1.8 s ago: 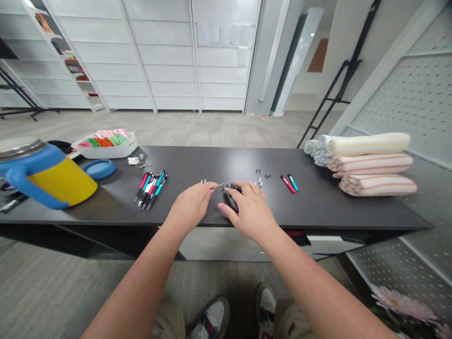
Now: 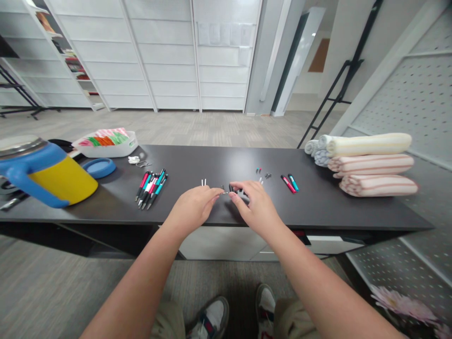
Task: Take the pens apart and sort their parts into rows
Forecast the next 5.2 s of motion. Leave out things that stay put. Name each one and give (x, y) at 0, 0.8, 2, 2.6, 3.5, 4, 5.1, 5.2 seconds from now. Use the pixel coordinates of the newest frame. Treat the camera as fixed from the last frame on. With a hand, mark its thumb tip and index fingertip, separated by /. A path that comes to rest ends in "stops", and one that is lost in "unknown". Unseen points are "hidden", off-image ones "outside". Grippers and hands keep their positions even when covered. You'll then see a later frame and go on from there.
white ink refill: (226, 193) (219, 189) (213, 185) (226, 198) (215, 189) (204, 192) hidden hidden
left hand: (216, 198)/(223, 194) (214, 193)/(217, 193) (211, 190)/(214, 190) (219, 202)/(223, 200) (195, 176)/(196, 177) (199, 178)/(201, 180) (199, 178)/(197, 181) (204, 182)/(202, 183)
right hand: (231, 195)/(229, 188) (235, 193)/(234, 196) (246, 187)/(243, 184) (232, 201)/(232, 202) (224, 197)/(224, 199) (203, 215)/(206, 206) (215, 200)/(215, 195) (219, 196)/(219, 193)

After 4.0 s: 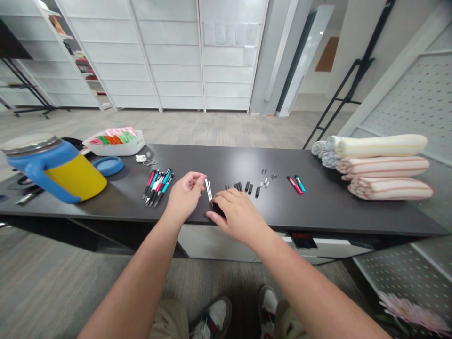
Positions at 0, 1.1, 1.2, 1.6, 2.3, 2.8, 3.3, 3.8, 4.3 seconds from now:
red pen barrel: hidden (215, 188) (220, 188) (227, 188) (226, 189) (229, 187) (246, 181) (250, 201) hidden
left hand: (206, 177)/(207, 179) (206, 177)/(204, 179) (211, 181)/(208, 182) (222, 193)/(221, 190) (223, 199)/(228, 196) (225, 198)/(227, 195) (230, 203)/(230, 201) (237, 206)/(236, 209) (229, 199)/(228, 199)
right hand: (209, 214)/(212, 205) (221, 199)/(221, 194) (225, 196)/(225, 192) (232, 188)/(232, 185) (228, 189)/(231, 177) (232, 185)/(238, 177) (253, 177)/(259, 173) (251, 197)/(250, 191) (241, 203)/(232, 194)

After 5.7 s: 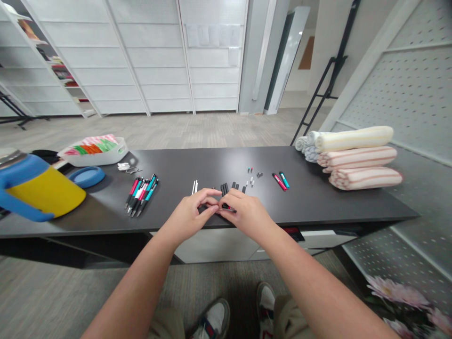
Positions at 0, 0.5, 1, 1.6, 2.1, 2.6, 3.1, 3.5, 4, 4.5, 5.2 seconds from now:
red pen barrel: hidden (249, 189) (265, 186) (261, 181) (261, 181) (268, 175) (279, 166) (296, 181) (289, 179) stops
teal pen: (149, 196) (149, 196) (149, 196) (149, 196) (149, 196) (149, 196) (149, 196) (149, 196) (149, 196) (149, 196) (156, 190)
left hand: (217, 207)/(221, 196) (214, 201)/(216, 194) (215, 203)/(218, 198) (216, 203)/(219, 202) (215, 204)/(219, 203) (215, 204)/(218, 203) (214, 204)/(218, 204) (215, 205)/(218, 204) (215, 207)/(219, 206) (212, 205)/(217, 205) (159, 196)/(154, 196)
right hand: (220, 209)/(221, 208) (240, 194)/(241, 195) (257, 189)/(263, 193) (254, 184)/(260, 188) (254, 183)/(259, 188) (252, 179)/(248, 184) (275, 170)/(280, 164) (295, 178)/(297, 180) (289, 176)/(289, 178) (284, 170)/(283, 174) (242, 189)/(242, 194)

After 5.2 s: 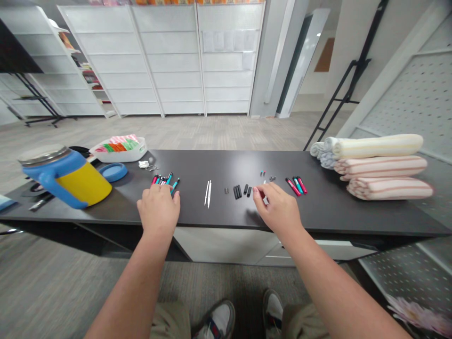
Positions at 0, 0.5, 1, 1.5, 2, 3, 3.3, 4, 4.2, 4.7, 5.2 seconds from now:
teal pen: (174, 186) (190, 185) (228, 200) (226, 200) (227, 200) (226, 200) (226, 199) (225, 199) (225, 198) (223, 198) (221, 198)
left hand: (177, 192)/(171, 192) (188, 190)/(186, 190) (219, 203)/(221, 200) (220, 203)/(221, 201) (218, 200)/(218, 205) stops
right hand: (257, 191)/(256, 196) (248, 196)/(248, 202) (242, 204)/(242, 209) (245, 202)/(250, 214) (243, 203)/(247, 212) (243, 203)/(241, 200) (244, 202)/(242, 202) (247, 197)/(245, 197) (251, 193)/(246, 193) (268, 180)/(269, 181) (268, 168)/(265, 168)

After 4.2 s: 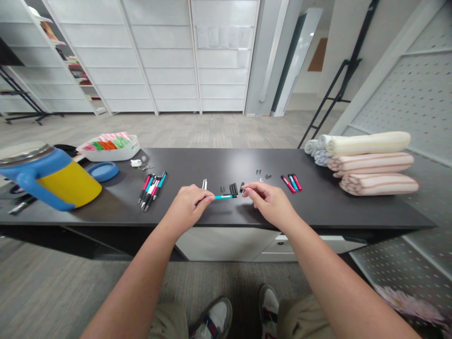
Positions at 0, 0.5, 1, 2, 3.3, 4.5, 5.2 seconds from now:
left hand: (213, 198)/(213, 202) (213, 198)/(213, 202) (212, 198)/(213, 202) (212, 199)/(214, 200) (212, 191)/(211, 188) (224, 206)/(227, 199) (224, 205)/(224, 199)
right hand: (247, 191)/(242, 191) (263, 178)/(265, 179) (263, 166)/(261, 166) (235, 168)/(239, 172) (236, 203)/(234, 207) (237, 199)/(243, 213) (236, 201)/(234, 201)

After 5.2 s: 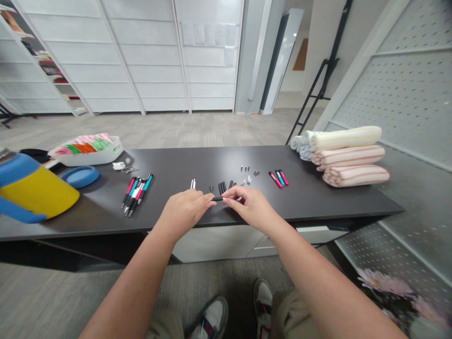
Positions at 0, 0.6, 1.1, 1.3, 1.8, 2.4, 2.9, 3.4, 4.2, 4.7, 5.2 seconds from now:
right hand: (224, 200)/(222, 200) (224, 200)/(223, 199) (250, 193)/(245, 193) (266, 191)/(262, 192) (264, 201)/(264, 198) (252, 189)/(257, 178) (252, 187)/(256, 178) (229, 195)/(227, 191) (218, 200)/(218, 202) stops

